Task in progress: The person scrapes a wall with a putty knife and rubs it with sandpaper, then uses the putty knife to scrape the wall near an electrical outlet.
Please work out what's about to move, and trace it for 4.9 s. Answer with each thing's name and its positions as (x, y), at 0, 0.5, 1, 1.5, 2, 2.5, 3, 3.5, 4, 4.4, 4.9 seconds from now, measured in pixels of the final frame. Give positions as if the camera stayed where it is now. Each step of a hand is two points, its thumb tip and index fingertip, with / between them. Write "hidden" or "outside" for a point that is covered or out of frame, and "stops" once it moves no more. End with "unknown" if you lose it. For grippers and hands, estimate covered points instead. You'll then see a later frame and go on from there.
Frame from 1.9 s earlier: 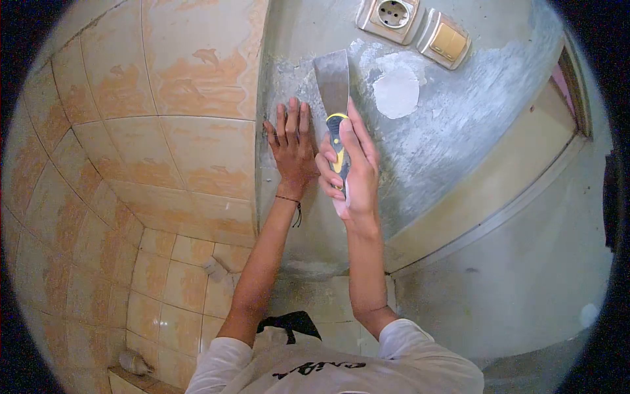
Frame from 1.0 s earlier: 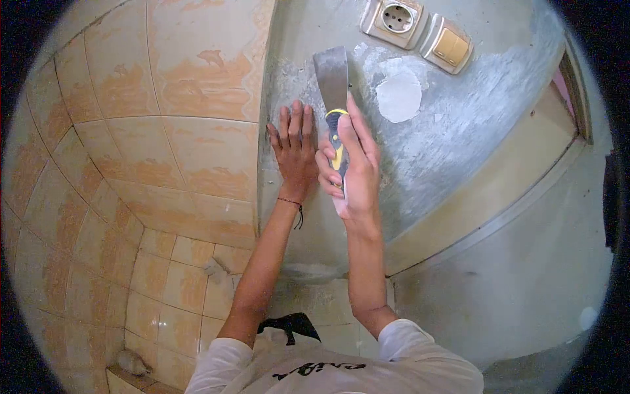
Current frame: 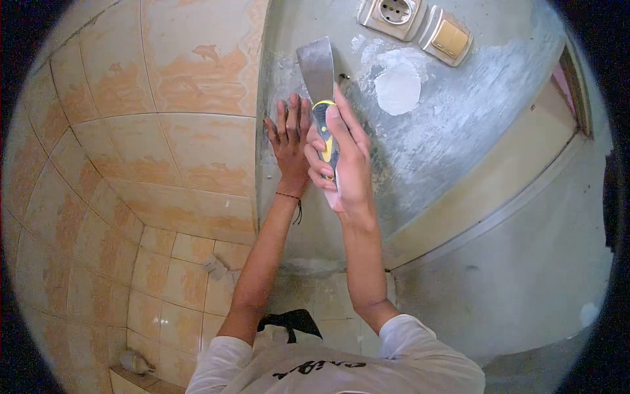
putty knife with grey and yellow handle: (323, 104) (329, 115) (328, 114) (327, 112) (326, 110) (328, 114) (326, 112) (327, 114) (324, 108) (335, 126) (316, 121)
right hand: (334, 109)/(331, 85) (344, 118)/(337, 95) (341, 119)/(335, 95) (339, 117)/(334, 94) (337, 114)/(334, 91) (339, 119)/(338, 94) (336, 117)/(334, 93) (339, 119)/(336, 94) (334, 113)/(330, 89) (342, 139)/(338, 114) (323, 134)/(320, 105)

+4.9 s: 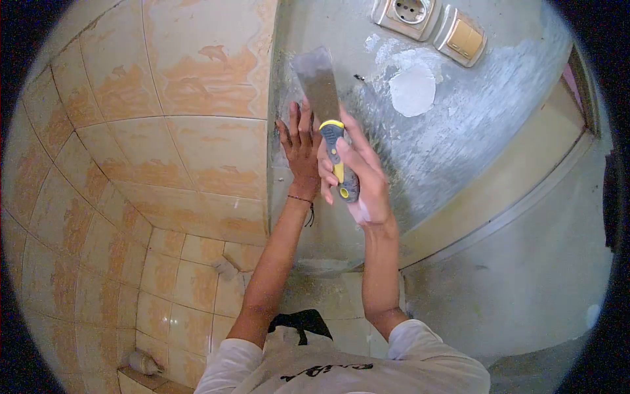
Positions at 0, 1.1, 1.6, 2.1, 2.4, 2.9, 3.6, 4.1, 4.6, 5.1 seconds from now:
putty knife with grey and yellow handle: (331, 124) (326, 112) (323, 106) (319, 106) (321, 106) (321, 106) (336, 107) (329, 112) (314, 106) (327, 109)
left hand: (321, 131)/(315, 110) (324, 130)/(318, 109) (326, 132)/(319, 116) (326, 138)/(323, 120) (323, 138)/(321, 122) (330, 132)/(319, 110) unknown
right hand: (340, 139)/(334, 108) (338, 120)/(331, 94) (333, 115)/(328, 88) (328, 113)/(327, 87) (329, 115)/(327, 88) (325, 113)/(325, 85) (348, 116)/(345, 85) (339, 123)/(334, 92) (325, 117)/(323, 90) (334, 122)/(332, 90)

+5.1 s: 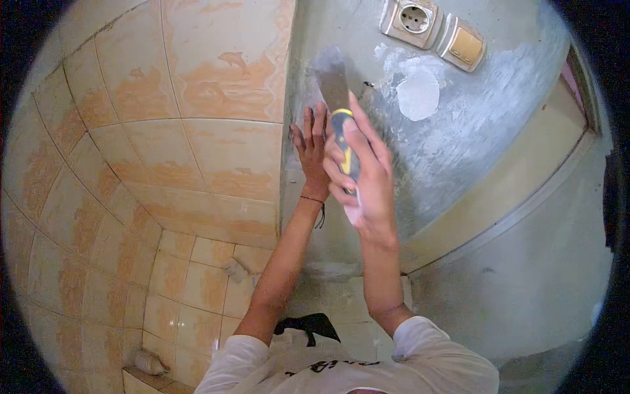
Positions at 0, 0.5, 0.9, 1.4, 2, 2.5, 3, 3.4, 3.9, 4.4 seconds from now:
putty knife with grey and yellow handle: (342, 113) (335, 116) (343, 117) (329, 111) (334, 114) (334, 118) (329, 113) (336, 114) (335, 105) (346, 122)
right hand: (348, 124)/(345, 96) (345, 122)/(342, 98) (351, 126)/(347, 98) (335, 124)/(333, 98) (341, 124)/(336, 99) (338, 127)/(335, 100) (336, 125)/(335, 99) (343, 122)/(336, 98) (349, 114)/(338, 93) (358, 127)/(345, 106)

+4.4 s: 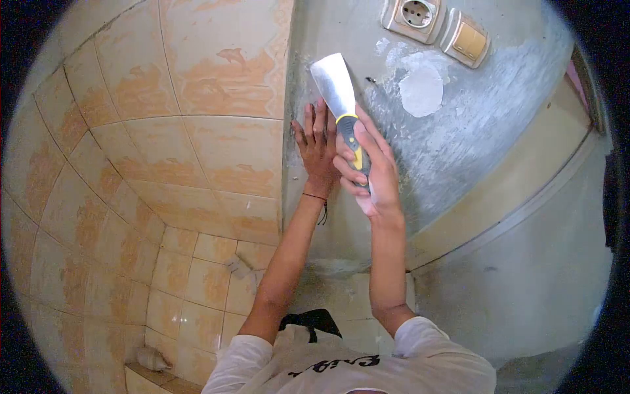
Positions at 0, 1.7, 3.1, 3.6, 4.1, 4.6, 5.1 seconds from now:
putty knife with grey and yellow handle: (346, 119) (349, 109) (344, 111) (341, 102) (347, 108) (348, 109) (341, 102)
left hand: (341, 131)/(328, 109) (324, 140)/(321, 125) (337, 130)/(328, 111) (342, 137)/(330, 114) (342, 130)/(329, 105) (336, 128)/(327, 108) (338, 131)/(328, 113)
right hand: (359, 124)/(345, 102) (360, 114)/(347, 90) (360, 113)/(344, 93) (360, 106)/(341, 86) (365, 110)/(349, 91) (364, 114)/(348, 92) (358, 105)/(340, 87)

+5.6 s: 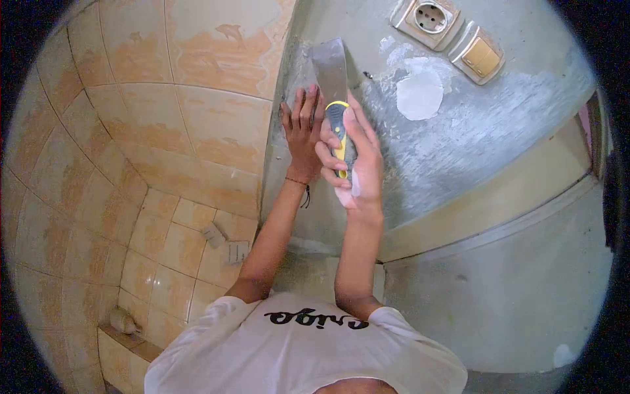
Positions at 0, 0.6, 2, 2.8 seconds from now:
putty knife with grey and yellow handle: (337, 106) (334, 98) (321, 96) (346, 108)
right hand: (357, 111)/(341, 88) (346, 104)/(341, 78) (331, 102)/(329, 78) (361, 114)/(328, 102)

